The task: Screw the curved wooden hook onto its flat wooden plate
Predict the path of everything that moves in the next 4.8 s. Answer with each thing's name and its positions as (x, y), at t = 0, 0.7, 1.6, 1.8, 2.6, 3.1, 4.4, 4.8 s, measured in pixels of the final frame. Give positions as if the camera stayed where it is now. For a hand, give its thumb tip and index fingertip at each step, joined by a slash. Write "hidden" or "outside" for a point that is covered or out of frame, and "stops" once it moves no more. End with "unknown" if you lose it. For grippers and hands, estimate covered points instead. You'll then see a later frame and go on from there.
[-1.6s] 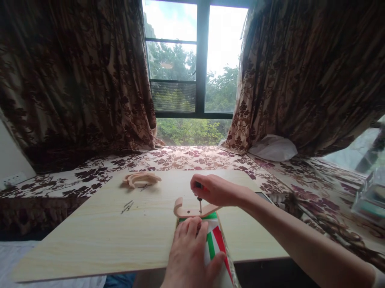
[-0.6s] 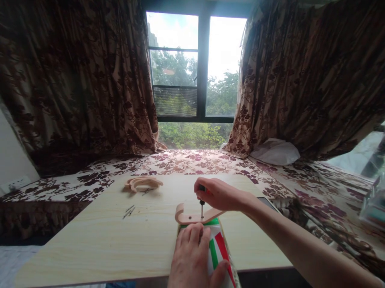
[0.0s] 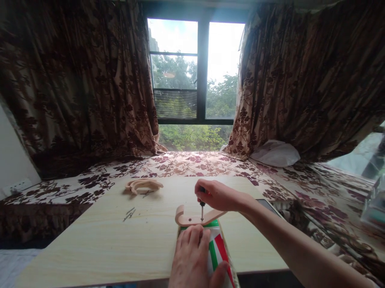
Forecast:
right hand: (201, 195)/(198, 197) (201, 201)/(195, 200) (199, 199)/(193, 198) (200, 197)/(196, 195) (198, 193)/(199, 190) (198, 188)/(202, 191) (197, 188)/(203, 191) (199, 192)/(204, 195)

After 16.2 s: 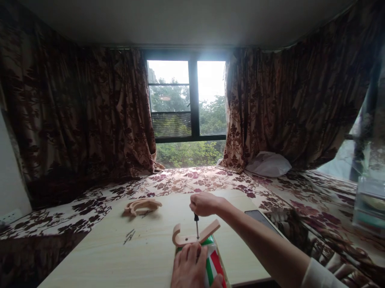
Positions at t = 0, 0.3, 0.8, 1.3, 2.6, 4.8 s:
black-handled screwdriver: (196, 217) (196, 218) (197, 219) (197, 218) (197, 220) (215, 204)
left hand: (213, 277)/(207, 250) (215, 279)/(207, 250) (217, 278)/(209, 251) (218, 276)/(209, 250) (218, 276)/(210, 249) (211, 268)/(207, 247)
right hand: (191, 213)/(191, 206) (191, 212)/(192, 208) (192, 210)/(195, 211) (192, 210)/(194, 210) (195, 217)/(196, 215) (212, 209)/(207, 208)

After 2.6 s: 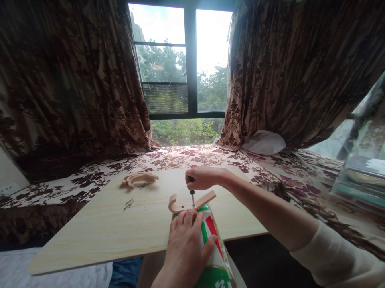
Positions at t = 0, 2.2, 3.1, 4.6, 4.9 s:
black-handled screwdriver: (192, 190) (210, 175) (193, 175) (188, 177) (189, 175)
left hand: (210, 234)/(203, 214) (204, 228)/(201, 212) (187, 197)/(188, 196) unknown
right hand: (189, 187)/(190, 185) (207, 180)/(202, 179) (188, 175)/(193, 176) (188, 176)/(192, 178) (186, 172)/(191, 174)

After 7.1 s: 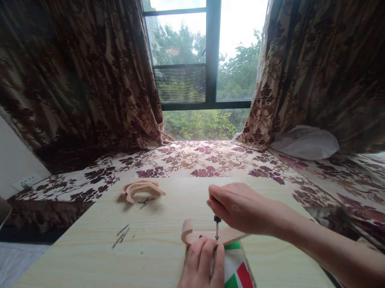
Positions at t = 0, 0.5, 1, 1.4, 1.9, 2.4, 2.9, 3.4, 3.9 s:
left hand: (211, 260)/(222, 248) (214, 268)/(222, 249) (216, 271)/(222, 249) (223, 281)/(223, 249) outside/(224, 248) outside/(223, 248) outside/(223, 248) (237, 286)/(224, 248) (235, 287)/(225, 247)
right hand: (210, 200)/(219, 206) (209, 203)/(218, 208) (214, 200)/(223, 207) (213, 201)/(225, 207) (216, 201)/(225, 207) (214, 206)/(223, 208) (214, 204)/(222, 206) (216, 207)/(224, 210) (212, 214)/(219, 211)

